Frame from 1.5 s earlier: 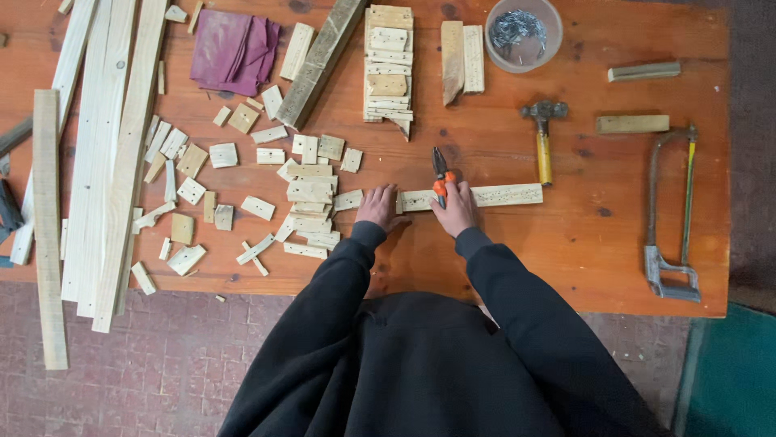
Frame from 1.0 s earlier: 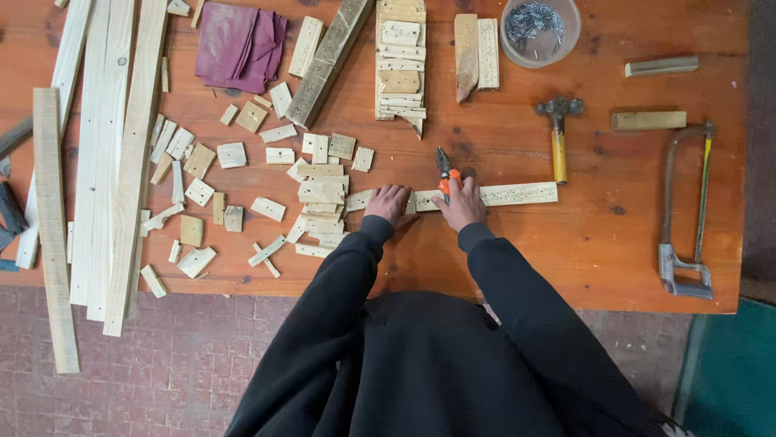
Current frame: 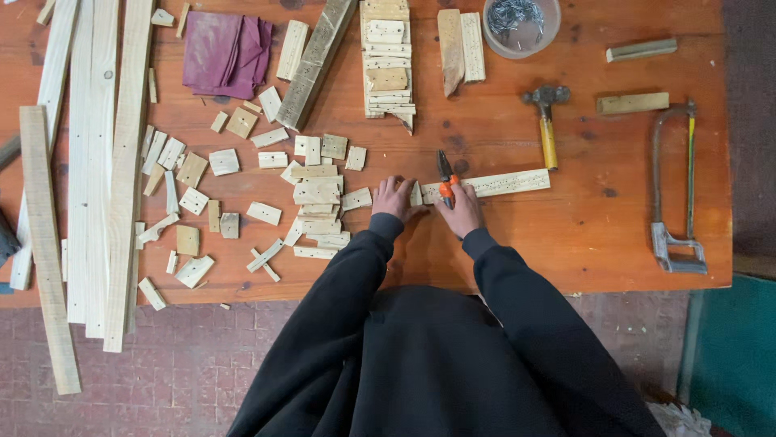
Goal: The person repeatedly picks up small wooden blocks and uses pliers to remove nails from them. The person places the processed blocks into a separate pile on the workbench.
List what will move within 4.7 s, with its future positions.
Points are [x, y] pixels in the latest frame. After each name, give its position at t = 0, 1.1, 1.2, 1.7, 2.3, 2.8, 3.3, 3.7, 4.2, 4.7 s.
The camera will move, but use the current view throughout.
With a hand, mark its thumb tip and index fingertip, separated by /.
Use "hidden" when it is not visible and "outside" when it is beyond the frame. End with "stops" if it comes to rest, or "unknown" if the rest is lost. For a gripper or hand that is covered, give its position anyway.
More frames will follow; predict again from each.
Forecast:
orange-handled pliers: [447, 181] [440, 206] [439, 206] [440, 211] [434, 207] stops
right hand: [436, 203]/[449, 195] [432, 225]/[443, 219] [433, 227]/[443, 221] [437, 234]/[445, 222] [436, 234]/[438, 216] [443, 226]/[440, 207] [446, 218]/[437, 202] [444, 219]/[440, 205] [439, 223]/[441, 211] [434, 229]/[440, 217]

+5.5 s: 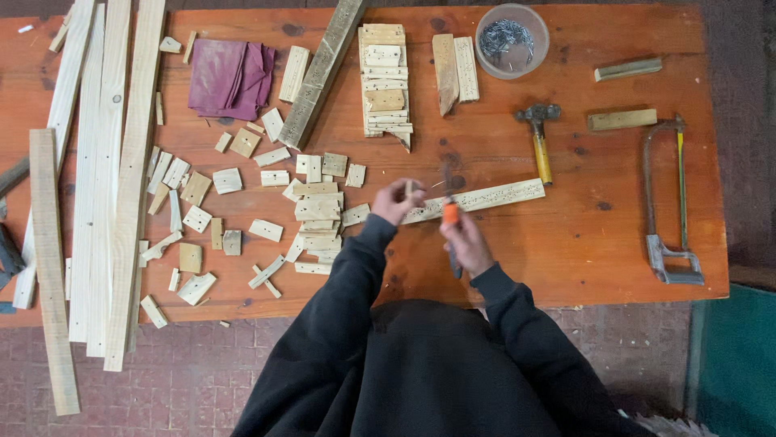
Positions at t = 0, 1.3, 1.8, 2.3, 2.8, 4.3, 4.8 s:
orange-handled pliers: [451, 221] [528, 163] [537, 151] [537, 152] [478, 194] [414, 242] [449, 240]
small pale wooden block: [409, 189] [471, 124] [453, 150] [436, 176] [420, 200] [311, 163] [311, 163]
thin metal nail: [434, 186] [487, 119] hidden hidden hidden hidden hidden
left hand: [427, 201]/[424, 187] [488, 121]/[483, 124] [494, 65]/[489, 67] [493, 76]/[493, 71] [434, 195]/[422, 198] [315, 173]/[307, 163] [427, 220]/[420, 200]
right hand: [439, 229]/[440, 214] [521, 173]/[517, 161] [531, 158]/[530, 146] [530, 158]/[529, 151] [473, 203]/[470, 193] [405, 250]/[409, 237] [440, 248]/[442, 239]

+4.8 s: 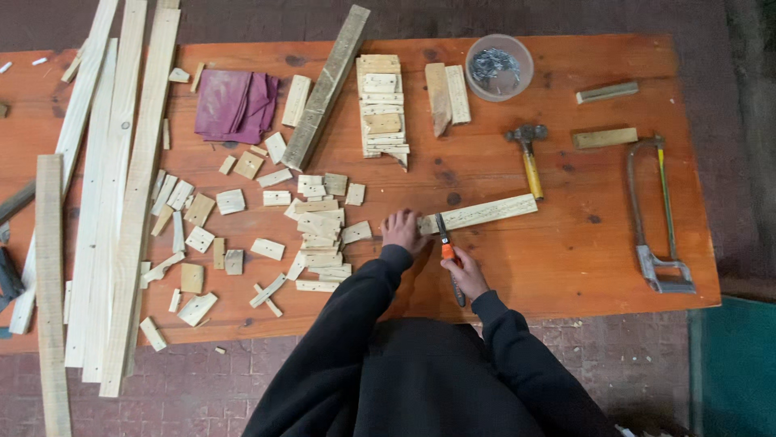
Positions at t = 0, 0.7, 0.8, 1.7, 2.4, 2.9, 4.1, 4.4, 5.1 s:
orange-handled pliers: [447, 254] [476, 250] [474, 244] [490, 224] [496, 218] [489, 220] [460, 219] [463, 219] [471, 224]
long speckled wooden slat: [478, 214] [468, 205] [460, 193] [434, 104] [423, 89] [427, 91] [430, 103] stops
stack of nailed wooden blocks: [383, 108] [383, 108] [383, 108] [383, 108] [383, 108] [383, 108] [382, 96] [380, 97] [401, 139]
left hand: [426, 235]/[418, 216] [432, 244]/[426, 220] [432, 239]/[419, 222] [449, 153]/[425, 153] [437, 139]/[418, 133] [443, 144]/[419, 125] [415, 128]/[368, 107] [409, 128]/[367, 103] [414, 176]/[381, 143]
right hand: [439, 262]/[441, 253] [469, 256]/[468, 248] [467, 249]/[467, 241] [484, 231]/[482, 225] [491, 224]/[489, 220] [484, 226]/[482, 219] [454, 223]/[454, 217] [457, 222]/[459, 216] [465, 227]/[466, 221]

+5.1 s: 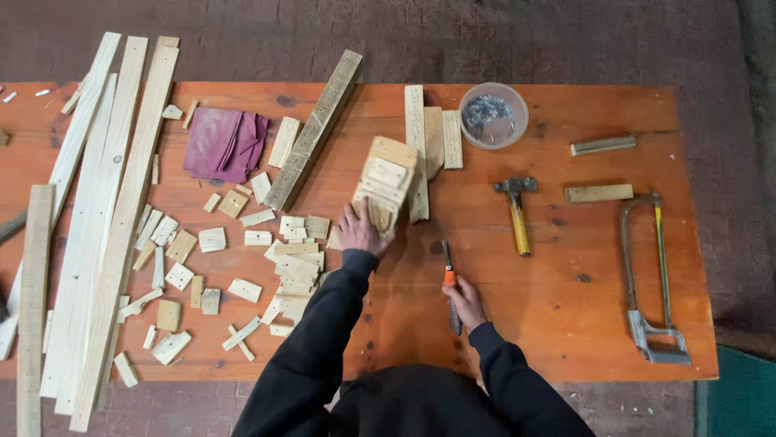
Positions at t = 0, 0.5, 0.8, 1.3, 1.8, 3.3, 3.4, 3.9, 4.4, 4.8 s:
orange-handled pliers: [450, 280] [473, 304] [469, 313] [467, 307] [469, 290] stops
stack of nailed wooden blocks: [382, 191] [416, 269] [418, 292] [415, 299] [408, 298] stops
left hand: [391, 230]/[359, 197] [406, 321]/[391, 279] [401, 338]/[395, 298] [388, 334]/[404, 287] [446, 295]/[429, 265] [456, 294]/[428, 266] stops
right hand: [443, 285]/[446, 276] [466, 307]/[471, 297] [459, 315]/[468, 304] [453, 326]/[467, 312] [464, 317]/[471, 296] [471, 315]/[483, 290] stops

